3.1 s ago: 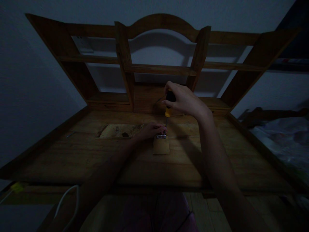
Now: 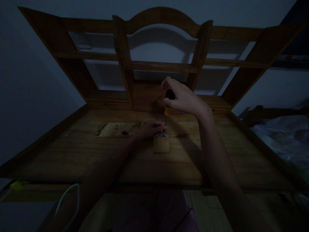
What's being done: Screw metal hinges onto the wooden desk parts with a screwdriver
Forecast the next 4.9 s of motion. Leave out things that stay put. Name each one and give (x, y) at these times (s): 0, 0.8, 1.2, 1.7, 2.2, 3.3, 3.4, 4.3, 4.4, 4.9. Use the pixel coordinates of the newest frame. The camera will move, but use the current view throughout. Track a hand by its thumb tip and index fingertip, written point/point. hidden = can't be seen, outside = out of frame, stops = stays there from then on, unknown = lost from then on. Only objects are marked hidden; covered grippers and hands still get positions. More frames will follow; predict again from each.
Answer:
black and yellow screwdriver: (168, 110) (168, 110) (169, 110) (168, 109) (168, 110) (166, 109) (167, 109) (197, 88) stops
left hand: (166, 127)/(165, 131) (166, 127)/(165, 131) (166, 127)/(165, 131) (166, 127)/(165, 131) (166, 127)/(165, 131) (167, 132)/(167, 130) (167, 132)/(166, 130) (161, 131)/(165, 134) (162, 131)/(166, 134) (165, 131)/(165, 134)
right hand: (166, 100)/(161, 90) (166, 98)/(162, 90) (165, 98)/(163, 90) (166, 98)/(163, 89) (166, 99)/(163, 91) (163, 102)/(163, 92) (164, 101)/(163, 93) (201, 72)/(202, 65) (200, 73)/(202, 66) (198, 74)/(199, 68)

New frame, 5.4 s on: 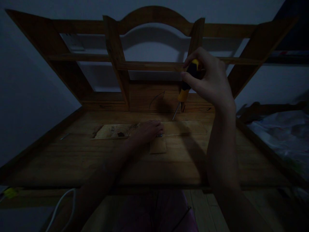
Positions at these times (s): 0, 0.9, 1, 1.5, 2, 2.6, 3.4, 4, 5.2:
black and yellow screwdriver: (185, 90) (167, 105) (165, 106) (163, 107) stops
right hand: (183, 75)/(184, 70) (164, 93)/(164, 88) (161, 95)/(160, 91) (157, 98)/(157, 93) (161, 102)/(157, 95) (159, 102)/(158, 93) (160, 102)/(159, 93) (163, 102)/(159, 93) (160, 102)/(155, 94)

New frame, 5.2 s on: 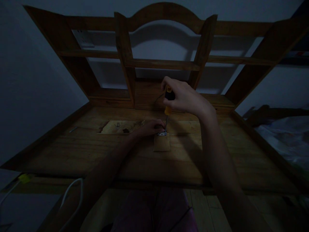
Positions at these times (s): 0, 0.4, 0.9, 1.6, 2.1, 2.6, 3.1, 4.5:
black and yellow screwdriver: (168, 108) (168, 107) (168, 108) (168, 108) (168, 108) (169, 107) (170, 103) (209, 113)
right hand: (167, 101)/(162, 92) (166, 102)/(163, 92) (167, 104)/(162, 93) (166, 103)/(163, 93) (166, 102)/(164, 92) (168, 100)/(164, 90) (170, 95)/(168, 86) (211, 108)/(211, 110)

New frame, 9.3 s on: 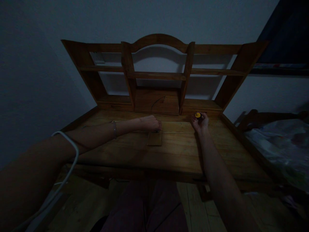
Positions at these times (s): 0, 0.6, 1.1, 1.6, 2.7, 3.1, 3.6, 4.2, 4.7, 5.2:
black and yellow screwdriver: (198, 117) (198, 116) (198, 116) (198, 116) (162, 115) (149, 115) stops
right hand: (199, 112)/(200, 114) (200, 112)/(201, 114) (200, 112)/(201, 114) (200, 112)/(201, 114) (157, 128)/(161, 126) (157, 128)/(162, 130) (158, 129)/(165, 130) (160, 127)/(162, 130) (161, 129)/(161, 130) (162, 129)/(161, 128)

